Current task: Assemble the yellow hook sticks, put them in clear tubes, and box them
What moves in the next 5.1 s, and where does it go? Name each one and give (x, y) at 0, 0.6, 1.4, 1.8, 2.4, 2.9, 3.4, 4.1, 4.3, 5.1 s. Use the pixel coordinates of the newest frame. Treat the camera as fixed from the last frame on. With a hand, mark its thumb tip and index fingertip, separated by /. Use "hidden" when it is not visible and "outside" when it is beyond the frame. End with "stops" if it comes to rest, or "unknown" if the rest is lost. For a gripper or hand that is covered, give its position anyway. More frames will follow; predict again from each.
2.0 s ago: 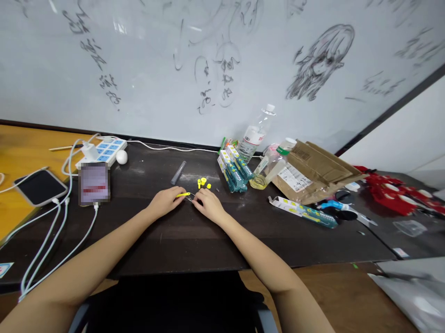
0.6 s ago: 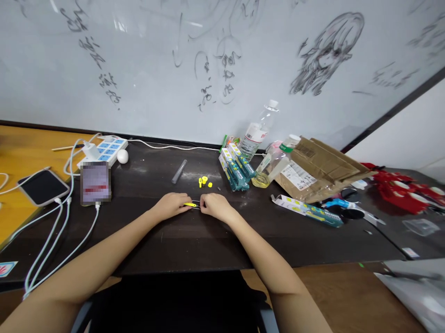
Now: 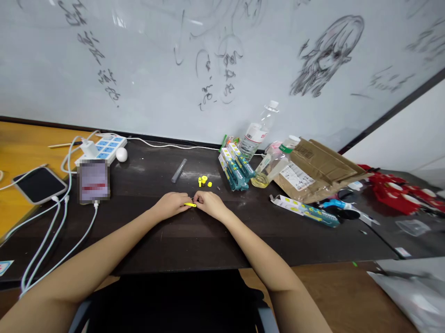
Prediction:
yellow plastic stick with spring: (187, 204) (186, 200) (183, 202) (184, 200) (187, 201) (178, 191) (192, 205) (188, 206) (187, 203) (184, 192)
metal wire hook: hidden hidden hidden hidden (204, 198) (205, 198) (201, 203) (198, 207) (197, 208) (198, 191)
metal wire hook: (194, 206) (192, 205) (187, 207) (195, 202) (197, 195) (186, 188) stops
left hand: (190, 206)/(189, 207) (189, 202)/(188, 201) (183, 203)/(183, 204) (188, 203)/(186, 202) (192, 203)/(193, 200) (181, 194)/(181, 187) (193, 206)/(191, 205) (186, 207)/(188, 208) (187, 206)/(190, 205) (185, 194)/(187, 193)
right hand: (197, 203)/(195, 203) (197, 204)/(196, 204) (193, 207)/(192, 205) (202, 202)/(202, 202) (209, 196)/(210, 199) (209, 200)/(206, 198) (200, 207)/(199, 205) (201, 209)/(200, 209) (202, 210)/(200, 211) (200, 191)/(198, 194)

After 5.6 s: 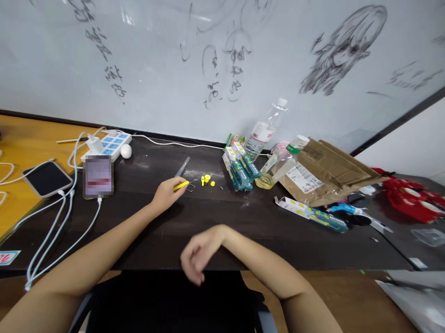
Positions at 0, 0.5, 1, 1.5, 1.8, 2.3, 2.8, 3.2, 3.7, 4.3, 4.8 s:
yellow plastic stick with spring: (179, 186) (189, 197) (187, 190) (182, 194) (182, 196) (184, 202) (186, 202) (183, 206) (186, 202) stops
metal wire hook: (199, 194) (197, 199) stops
left hand: (186, 186)/(186, 186) (191, 198)/(193, 197) (190, 190)/(194, 188) (190, 185)/(192, 190) (191, 185)/(187, 189) (195, 191)/(190, 195) (196, 194)/(193, 197) (197, 198)/(192, 201) (196, 194)/(193, 201) (196, 197)/(194, 203) (195, 199)/(194, 204)
right hand: (201, 272)/(198, 276) (198, 195)/(197, 203) (198, 196)/(203, 197) (197, 195)/(201, 197) (198, 195)/(201, 197) (199, 193)/(201, 196) (201, 191)/(203, 195) (199, 193)/(202, 196) (201, 192)/(204, 195) (199, 193)/(203, 196) (198, 195)/(203, 197)

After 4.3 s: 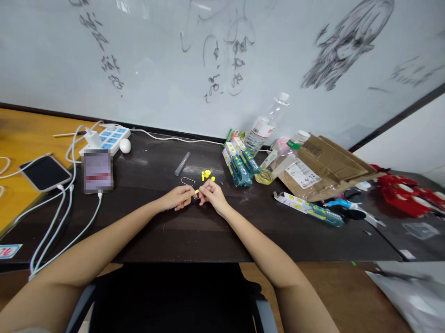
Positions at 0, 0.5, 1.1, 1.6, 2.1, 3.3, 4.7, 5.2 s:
left hand: (197, 192)/(195, 198) (196, 194)/(194, 198) (198, 197)/(193, 201) (195, 192)/(192, 198) (194, 193)/(193, 199) (191, 199)/(190, 199) (194, 194)/(194, 200) (197, 194)/(194, 199)

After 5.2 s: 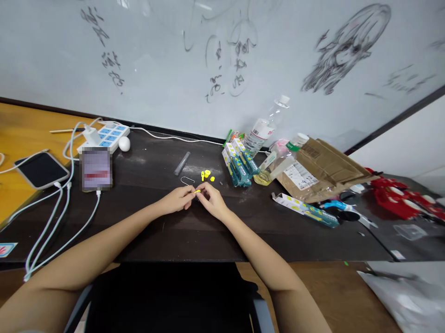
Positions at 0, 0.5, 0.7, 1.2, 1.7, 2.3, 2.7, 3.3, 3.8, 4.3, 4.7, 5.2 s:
yellow plastic stick with spring: (193, 194) (196, 182) (191, 184) (194, 177) (198, 183) (200, 190) (199, 196) (199, 203) (193, 205) (180, 202) stops
metal wire hook: hidden (181, 170) (186, 168) (187, 202) (188, 207) (188, 212) (189, 217) (198, 226) (190, 231) (171, 226) stops
small yellow plastic connector: (202, 176) (202, 176) (202, 176) (202, 176) (202, 176) (202, 176) (202, 176) (202, 176) (202, 176) (203, 174) (204, 184) (199, 186)
left hand: (197, 193)/(194, 199) (184, 170)/(188, 173) (190, 176)/(191, 175) (195, 184)/(194, 187) (197, 188)/(197, 189) (201, 195)/(198, 196) (199, 191)/(197, 193) (194, 185)/(195, 186) (194, 185)/(192, 186) stops
right hand: (198, 194)/(197, 192) (203, 186)/(205, 189) (194, 195)/(198, 196) (197, 192)/(199, 194) (197, 191)/(198, 193) (203, 186)/(200, 188) (201, 190)/(198, 194) (196, 197)/(195, 202) (193, 198)/(192, 203) (202, 181)/(206, 179) (204, 187)/(207, 184) (201, 189)/(203, 188)

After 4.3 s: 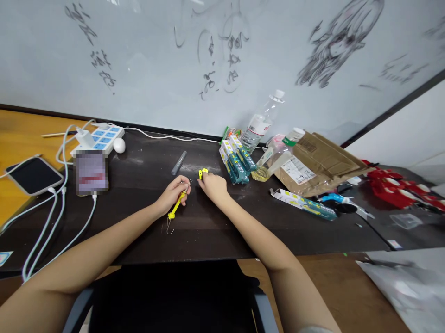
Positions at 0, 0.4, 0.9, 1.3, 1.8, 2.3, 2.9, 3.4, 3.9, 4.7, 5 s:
metal wire hook: (170, 228) (168, 227) (168, 226) (167, 225) (167, 223) (166, 219) (167, 225) (168, 222) (168, 220) stops
small yellow plastic connector: (200, 174) (202, 184) (197, 186) (195, 188) (193, 191) (193, 191) hidden hidden (200, 194) (199, 199) (194, 192)
left hand: (190, 185)/(188, 185) (191, 187)/(189, 187) (193, 186)/(189, 188) (192, 186)/(189, 189) (191, 189)/(190, 191) (190, 191)/(191, 193) (192, 189)/(190, 191) (192, 192)/(191, 194) (191, 187)/(189, 189) (190, 192)/(190, 193) (191, 186)/(189, 189)
right hand: (200, 180)/(204, 178) (201, 187)/(205, 184) (199, 189)/(200, 188) (194, 189)/(195, 190) stops

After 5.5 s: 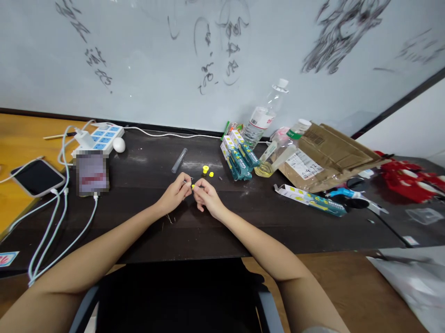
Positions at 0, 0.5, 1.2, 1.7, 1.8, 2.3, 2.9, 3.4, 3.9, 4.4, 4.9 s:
yellow plastic stick with spring: (179, 196) (180, 196) (179, 197) (180, 198) (178, 197) (179, 198) (178, 199) (178, 200) (177, 199) (178, 203) (176, 204)
metal wire hook: (170, 219) (171, 219) (170, 220) (171, 219) (171, 221) (171, 220) (169, 224) (167, 225) (166, 221) (167, 227) (165, 227)

